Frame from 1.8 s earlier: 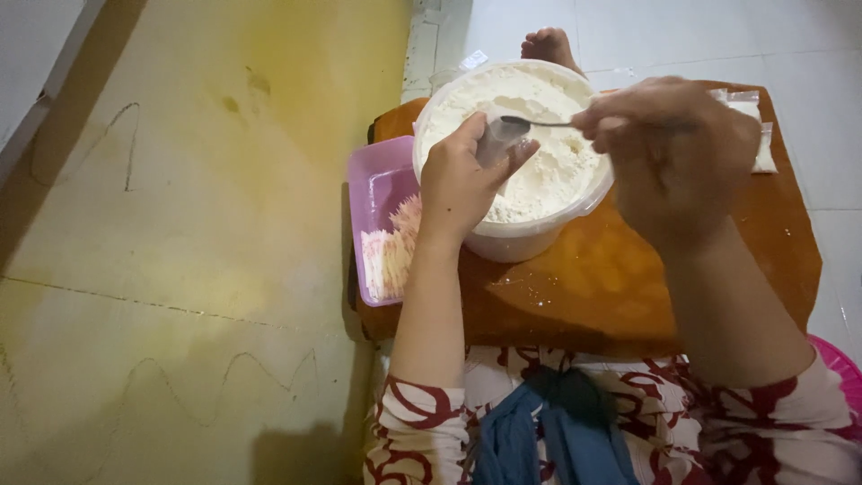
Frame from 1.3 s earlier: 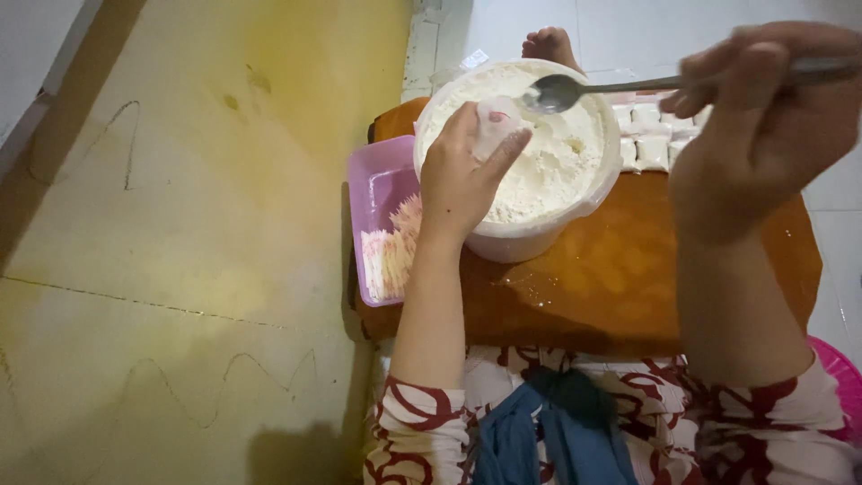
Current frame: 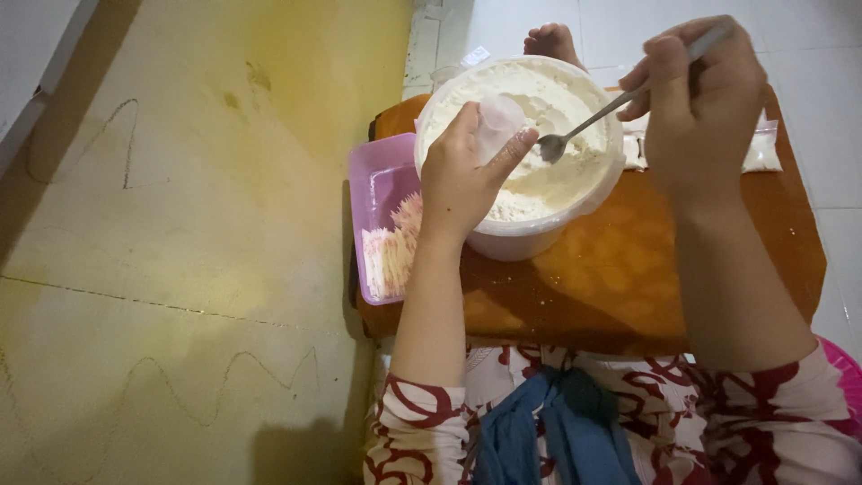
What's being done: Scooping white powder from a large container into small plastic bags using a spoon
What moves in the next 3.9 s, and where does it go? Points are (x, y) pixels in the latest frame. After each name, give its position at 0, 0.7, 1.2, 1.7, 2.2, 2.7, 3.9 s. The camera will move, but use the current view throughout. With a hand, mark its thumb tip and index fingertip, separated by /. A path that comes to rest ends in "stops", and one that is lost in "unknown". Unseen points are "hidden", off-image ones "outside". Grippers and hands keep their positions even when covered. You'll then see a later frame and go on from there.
long metal spoon: (616, 104) (580, 110) (661, 77) (555, 128) (569, 124) (659, 56) (568, 124)
small clear zip bag: (497, 127) (505, 141) (492, 123) (477, 125) (483, 122) (505, 131) (472, 127)
left hand: (533, 130)/(491, 149) (546, 155)/(493, 118) (526, 122)/(498, 122) (515, 123)/(482, 120) (521, 126)/(487, 137) (539, 142)/(498, 126) (500, 121)/(468, 102)
right hand: (661, 37)/(667, 52) (622, 60)/(629, 66) (767, 39)/(760, 32) (570, 80)/(576, 90) (594, 68)/(597, 82) outside (586, 76)/(594, 81)

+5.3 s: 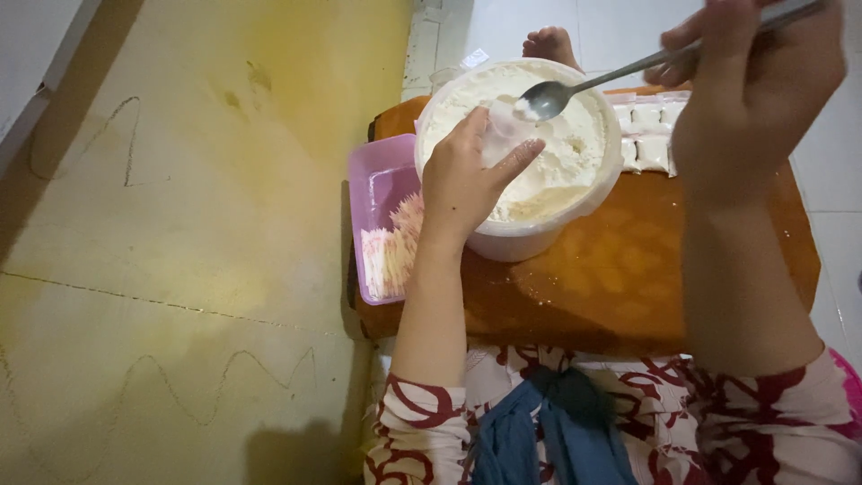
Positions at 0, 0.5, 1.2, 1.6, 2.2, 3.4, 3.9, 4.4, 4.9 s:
long metal spoon: (649, 61) (571, 122) (564, 140) (583, 129) (665, 59) (559, 137) (570, 132) (675, 68) (586, 121)
small clear zip bag: (504, 132) (498, 131) (485, 126) (488, 125) (511, 138) (488, 125) (493, 127) (508, 133) (508, 143)
left hand: (539, 147)/(486, 114) (537, 136)/(491, 152) (525, 125)/(486, 138) (526, 126)/(487, 142) (543, 151)/(497, 132) (524, 127)/(490, 130) (531, 131)/(495, 138) (538, 143)/(501, 140) (545, 156)/(505, 146)
right hand: outside (592, 126)/(601, 122) (568, 96)/(579, 104) (610, 75)/(614, 84) outside/(751, 4) (571, 96)/(575, 102) (592, 80)/(599, 96) outside (623, 77)/(635, 94)

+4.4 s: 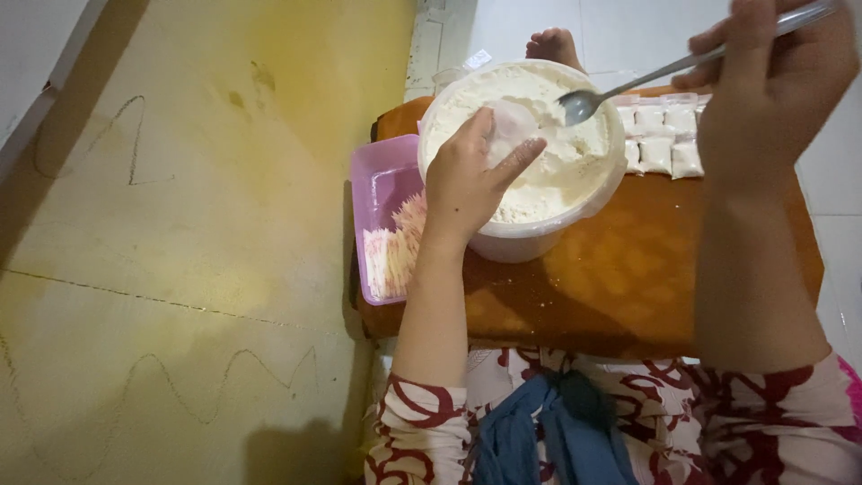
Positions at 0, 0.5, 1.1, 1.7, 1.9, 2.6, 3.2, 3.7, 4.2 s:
long metal spoon: (679, 65) (589, 118) (626, 78) (572, 100) (582, 100) (584, 104) (584, 106) (583, 97) (581, 99)
small clear zip bag: (510, 131) (510, 141) (487, 127) (484, 122) (484, 123) (483, 123) (484, 124) (482, 123) (474, 126)
left hand: (541, 141)/(503, 138) (548, 153)/(507, 143) (518, 121)/(494, 120) (522, 125)/(490, 120) (525, 122)/(488, 126) (528, 125)/(490, 127) (529, 127)/(488, 134) (522, 124)/(488, 132) (509, 121)/(492, 119)
right hand: outside (627, 74)/(638, 91) (694, 59)/(688, 56) (620, 66)/(607, 69) (620, 65)/(606, 72) (626, 66)/(609, 74) (634, 65)/(613, 75) stops

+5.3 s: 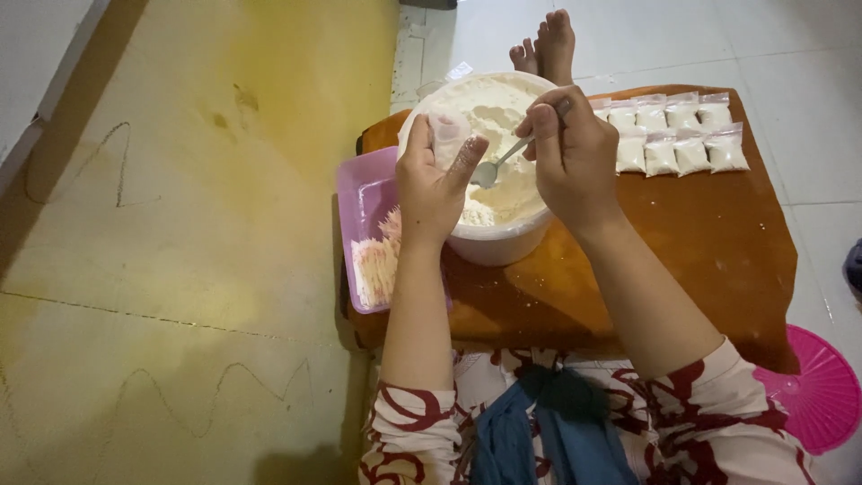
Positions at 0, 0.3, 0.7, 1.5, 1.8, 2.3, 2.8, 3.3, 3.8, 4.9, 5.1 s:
long metal spoon: (519, 145) (522, 145) (527, 139) (547, 124) (607, 69) (528, 125) (581, 85) (508, 137) (520, 132) (561, 107) (607, 71)
small clear zip bag: (448, 140) (450, 141) (450, 140) (450, 143) (470, 139) (471, 149) (446, 143) (438, 138) (441, 139) (451, 142) (469, 141)
left hand: (486, 141)/(460, 133) (486, 138)/(459, 140) (486, 139)/(464, 133) (486, 144)/(464, 135) (503, 144)/(468, 158) (511, 155)/(476, 151) (480, 136)/(456, 139) (480, 140)/(452, 120) (481, 138)/(454, 130) (489, 143)/(463, 139) (499, 144)/(463, 163)
right hand: (537, 107)/(532, 119) (546, 98)/(539, 112) (549, 96)/(543, 112) (599, 77)/(581, 89) (705, 9)/(682, 21) (571, 86)/(574, 91) (655, 60)/(645, 50) (527, 94)/(524, 108) (545, 83)/(538, 97) (610, 51)/(592, 63) (689, 0)/(670, 18)

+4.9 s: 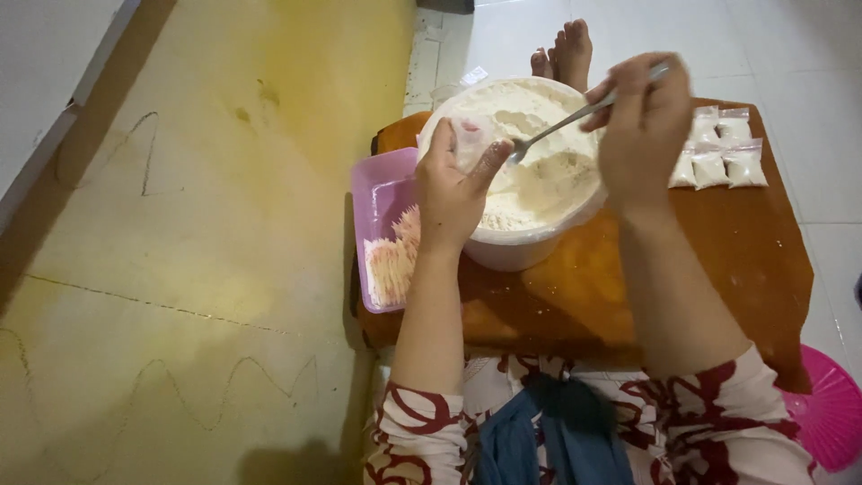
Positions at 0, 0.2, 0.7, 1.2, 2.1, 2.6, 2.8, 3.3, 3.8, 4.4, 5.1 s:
long metal spoon: (582, 112) (630, 77) (605, 84) (571, 121) (513, 149) (538, 138) (548, 132) (634, 70) (552, 133) (546, 135) (542, 158)
small clear zip bag: (471, 143) (489, 142) (494, 149) (494, 146) (464, 140) (466, 141) (466, 140) (494, 144) (493, 151) (462, 144) (467, 139)
left hand: (510, 145)/(482, 140) (520, 146)/(481, 164) (534, 159)/(497, 158) (525, 157)/(484, 166) (510, 137)/(476, 129) (508, 144)/(478, 136) (508, 143)/(475, 131) (525, 154)/(488, 161) (534, 158)/(497, 159) (497, 141)/(462, 124) (509, 137)/(478, 130)
right hand: (635, 58)/(616, 69) (718, 9)/(697, 27) (676, 19)/(667, 32) (632, 120)/(624, 111) (527, 115)/(522, 128) (568, 92)/(558, 103) (582, 88)/(571, 99) (738, 2)/(714, 14) (597, 110)/(596, 112) (577, 98)/(567, 108) (569, 112)/(554, 121)

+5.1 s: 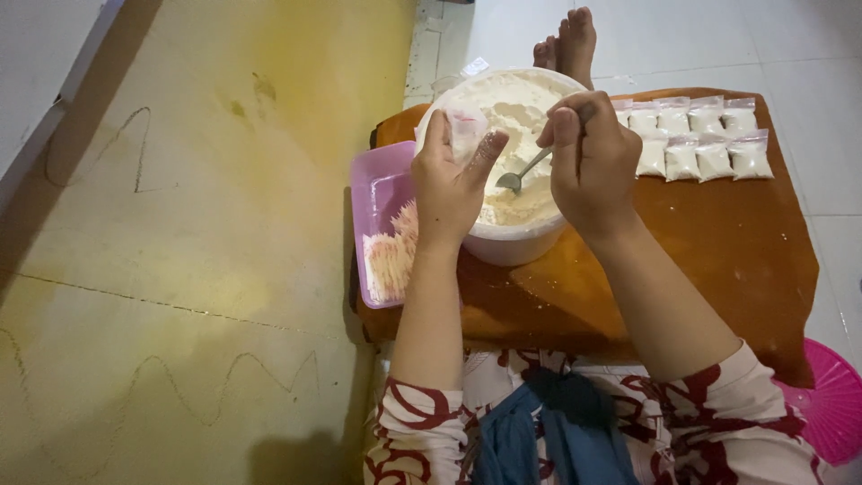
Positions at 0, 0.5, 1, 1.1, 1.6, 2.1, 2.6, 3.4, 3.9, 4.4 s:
long metal spoon: (543, 154) (555, 142) (650, 78) (651, 73) (545, 137) (558, 129) (521, 153) (547, 139) (617, 98) (590, 111)
small clear zip bag: (466, 135) (466, 135) (497, 142) (502, 145) (495, 150) (460, 141) (465, 139) (467, 140) (488, 139) (493, 147)
left hand: (508, 132)/(478, 125) (505, 137)/(476, 134) (531, 157)/(498, 153) (536, 163)/(486, 130) (536, 155)/(494, 159) (493, 139)/(481, 125) (510, 137)/(478, 135) (509, 141)/(480, 142) (524, 147)/(480, 164) (536, 161)/(493, 157)
right hand: (570, 107)/(555, 116) (593, 89)/(584, 101) (759, 5)/(737, 16) (758, 5)/(739, 1) (581, 123)/(583, 124) (601, 94)/(589, 100) (534, 122)/(532, 132) (575, 99)/(571, 112) (701, 48)/(687, 56) (652, 66)/(646, 74)

